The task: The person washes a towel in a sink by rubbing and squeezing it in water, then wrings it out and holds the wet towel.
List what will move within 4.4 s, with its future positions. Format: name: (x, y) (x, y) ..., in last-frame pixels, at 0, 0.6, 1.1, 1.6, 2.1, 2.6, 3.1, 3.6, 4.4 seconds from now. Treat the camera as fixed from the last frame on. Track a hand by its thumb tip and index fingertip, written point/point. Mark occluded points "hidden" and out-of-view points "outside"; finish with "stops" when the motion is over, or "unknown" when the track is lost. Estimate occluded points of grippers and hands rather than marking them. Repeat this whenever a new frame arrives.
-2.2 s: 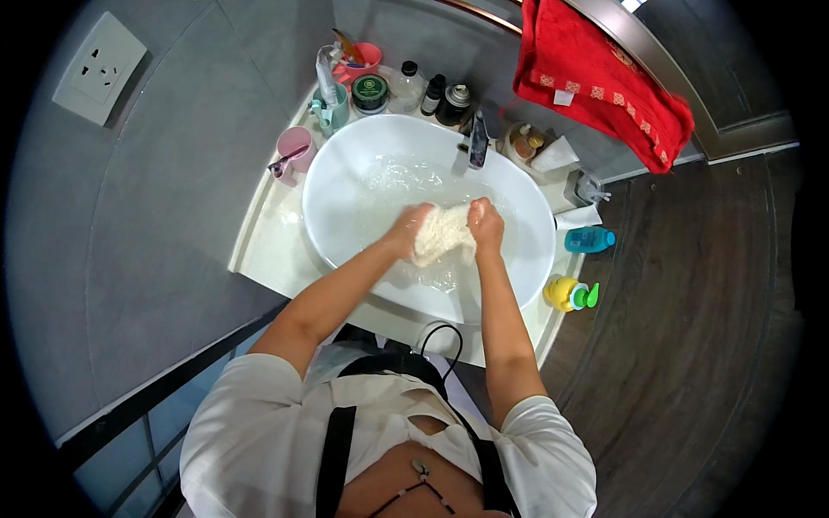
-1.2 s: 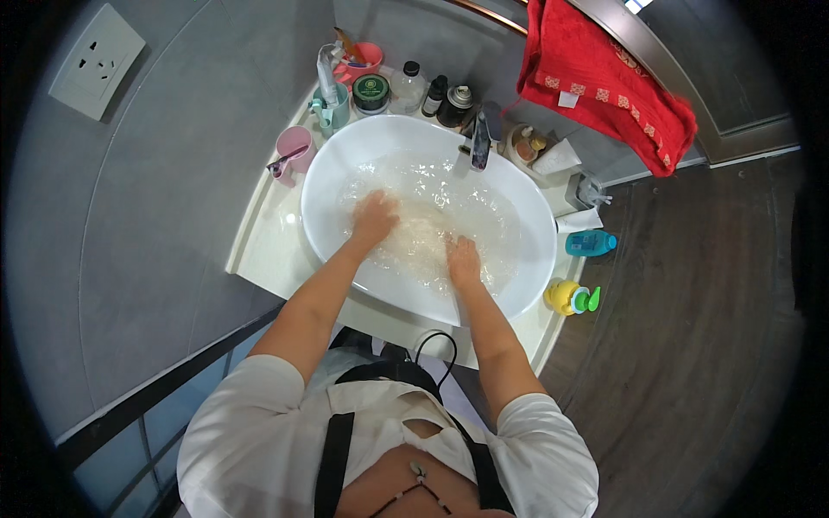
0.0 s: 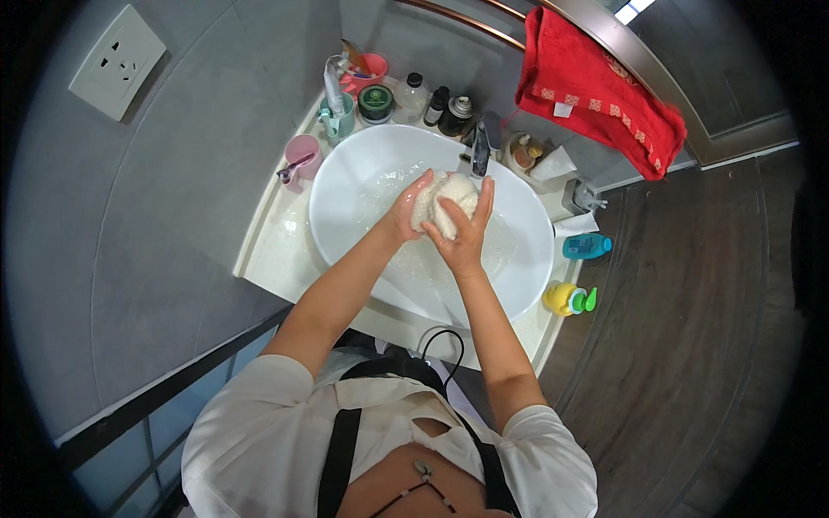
cream white towel: (446, 202) (442, 209) (449, 233) (429, 238) (419, 239) (411, 233) (401, 222) (402, 239) (429, 233)
left hand: (430, 170)/(457, 176) (454, 177)/(465, 192) (440, 208)/(450, 216) (382, 207)/(375, 205) (399, 243)/(407, 217) (386, 235)/(392, 230) (361, 229)/(365, 220) (392, 219)/(389, 208) (417, 199)/(433, 204)
right hand: (430, 221)/(445, 204) (423, 227)/(432, 222) (481, 202)/(480, 206) (500, 242)/(498, 243) (428, 265)/(435, 230) (425, 261)/(429, 218) (437, 262)/(444, 211) (423, 248)/(419, 235) (438, 231)/(442, 216)

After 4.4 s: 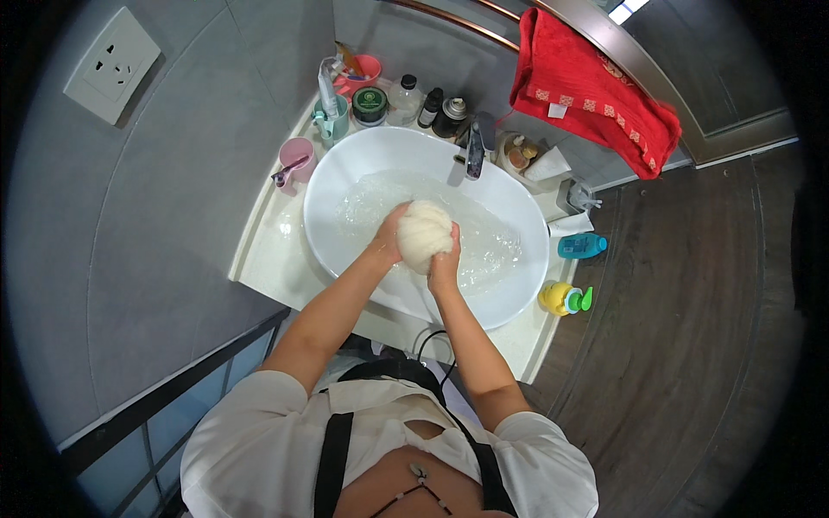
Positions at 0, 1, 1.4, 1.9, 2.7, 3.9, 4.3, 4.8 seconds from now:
cream white towel: (424, 234) (416, 238) (412, 234) (428, 237) (438, 212) (428, 236) (407, 234) (417, 231)
left hand: (411, 201)/(427, 205) (377, 207)/(380, 210) (385, 214)/(383, 207) (400, 199)/(419, 201) (431, 180)/(438, 185) (439, 238)/(444, 236) (380, 226)/(382, 220) (382, 217)/(389, 219)
right hand: (433, 233)/(437, 217) (438, 260)/(456, 229) (445, 261)/(447, 230) (448, 246)/(441, 220) (436, 206)/(442, 200) (465, 232)/(461, 227) (438, 267)/(436, 239) (437, 235)/(424, 211)

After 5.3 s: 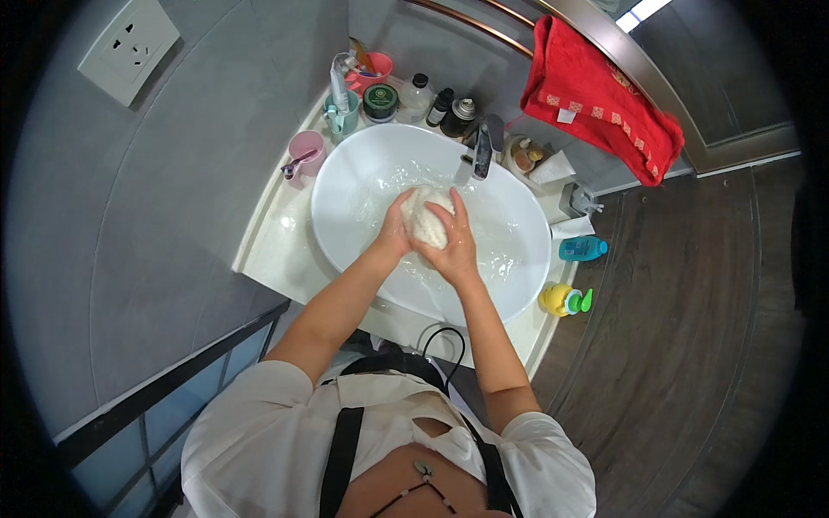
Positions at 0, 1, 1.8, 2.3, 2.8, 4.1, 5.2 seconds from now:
cream white towel: (426, 215) (419, 237) (417, 246) (416, 240) (425, 222) (453, 225) (469, 250)
left hand: (410, 187)/(433, 189) (397, 207)/(411, 216) (387, 220)/(385, 223) (410, 205)/(436, 216) (402, 196)/(426, 190) (441, 200)/(441, 194) (464, 287)/(465, 290)
right hand: (424, 239)/(432, 208) (450, 247)/(456, 231) (441, 272)/(440, 258) (430, 256)/(417, 240) (436, 241)/(447, 217) (474, 215)/(469, 213) (447, 219)/(444, 215)

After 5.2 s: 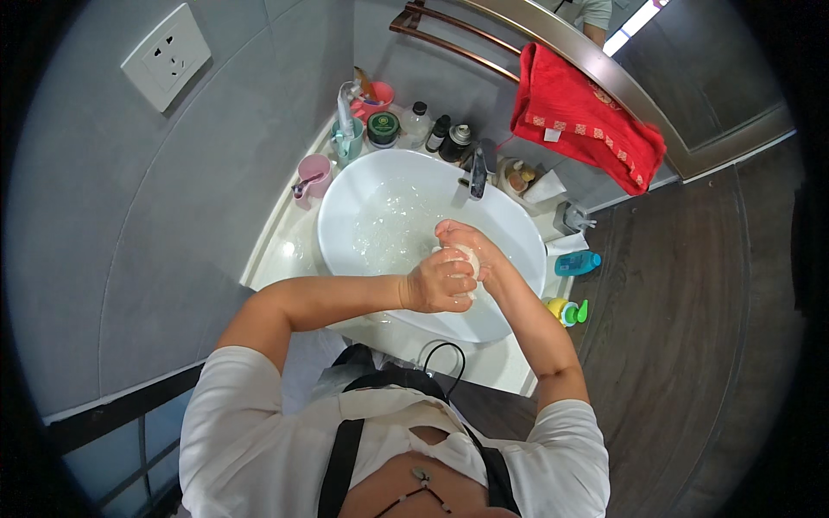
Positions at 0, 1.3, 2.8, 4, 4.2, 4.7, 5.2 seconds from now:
cream white towel: (465, 263) (451, 250) (459, 120) (328, 285) (334, 279) (344, 263) (333, 265)
left hand: (461, 298)/(462, 300) (439, 233)/(441, 222) (422, 95)/(414, 84) (353, 275)/(352, 251) (354, 265)/(353, 243) (356, 254)/(358, 234) (324, 252)/(337, 236)
right hand: (444, 235)/(441, 232) (476, 226)/(459, 225) (509, 116)/(511, 96) (434, 258)/(437, 252) stops

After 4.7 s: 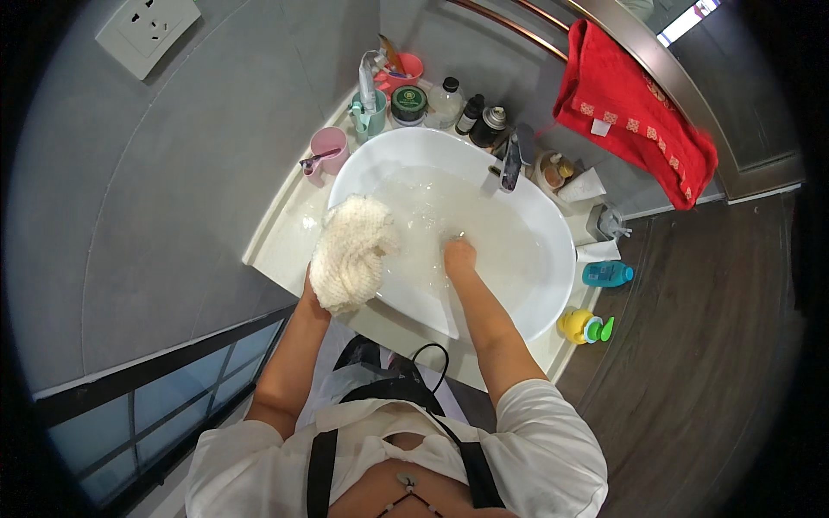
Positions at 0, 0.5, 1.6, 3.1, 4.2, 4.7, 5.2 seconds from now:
cream white towel: (352, 251) (340, 252) (329, 241) (380, 386) (202, 488) (206, 432) (257, 374)
left hand: (366, 242)/(371, 220) (331, 237)/(348, 220) (329, 211)/(354, 187) (276, 412)/(264, 384) (191, 467)/(175, 448) (184, 445)/(186, 426) (228, 394)/(229, 368)
right hand: (450, 249)/(451, 252) (456, 248)/(457, 247) (484, 262)/(490, 250) (445, 402)/(458, 356) outside/(198, 513) (325, 475)/(315, 460) (507, 356)/(506, 340)

